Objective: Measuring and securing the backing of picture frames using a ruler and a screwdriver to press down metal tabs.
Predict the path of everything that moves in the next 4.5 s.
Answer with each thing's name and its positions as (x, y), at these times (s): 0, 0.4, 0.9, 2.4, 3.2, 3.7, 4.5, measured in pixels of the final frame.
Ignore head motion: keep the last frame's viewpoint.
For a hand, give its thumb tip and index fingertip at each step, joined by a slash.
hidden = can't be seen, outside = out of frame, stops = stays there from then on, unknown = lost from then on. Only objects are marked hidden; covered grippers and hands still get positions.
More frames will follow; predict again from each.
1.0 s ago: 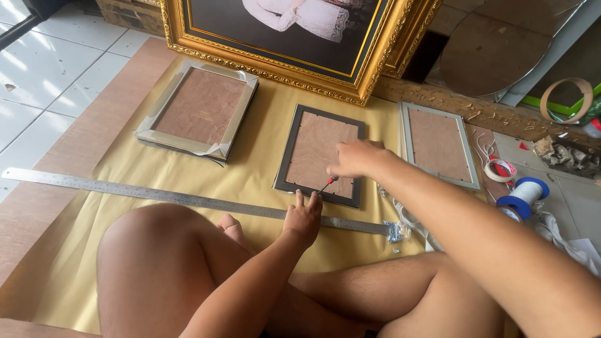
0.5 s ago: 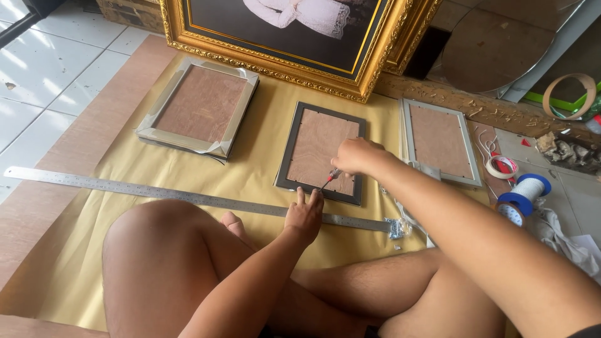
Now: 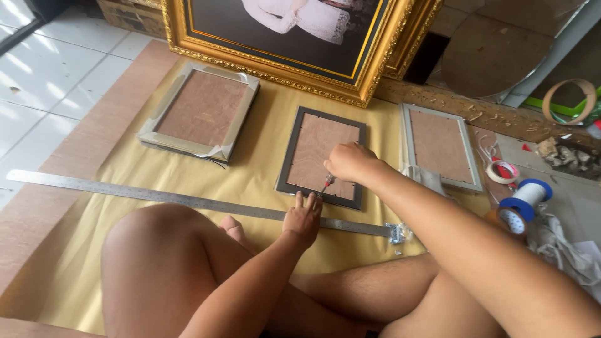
left hand: (312, 223)/(318, 200) (312, 221)/(319, 200) (312, 225)/(319, 200) (312, 224)/(318, 204) (316, 219)/(318, 199) (319, 219)/(321, 203) (319, 199)/(321, 206)
right hand: (329, 165)/(335, 174) (337, 181)/(331, 183) (342, 179)/(332, 181) (333, 177)/(340, 171) (336, 175)/(331, 179) (327, 175)/(322, 176) (325, 174)/(321, 173)

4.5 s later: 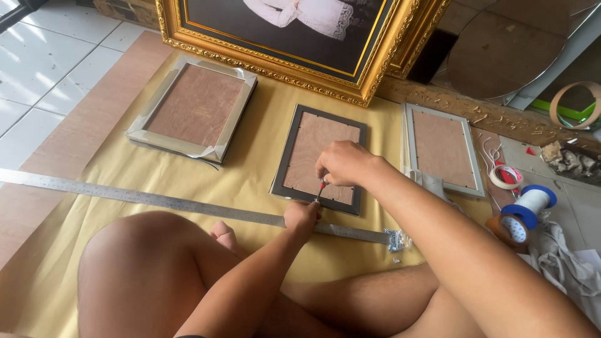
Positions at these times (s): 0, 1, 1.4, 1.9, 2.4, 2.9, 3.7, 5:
screwdriver with red and clear handle: (324, 184) (324, 185) (327, 186) (330, 184) (324, 187) (355, 190) (324, 229) (324, 229)
left hand: (319, 204)/(320, 211) (317, 207)/(317, 212) (318, 206)/(318, 212) (318, 205)/(317, 213) (320, 206)/(319, 213) (317, 161)/(314, 167) (282, 161)/(263, 162) (312, 199)/(314, 201)
right hand: (326, 180)/(321, 179) (323, 181)/(323, 182) (338, 178)/(328, 176) (331, 177)/(339, 184) (320, 176)/(322, 184) (375, 191)/(367, 193) (357, 183)/(358, 176) (349, 191)/(350, 182)

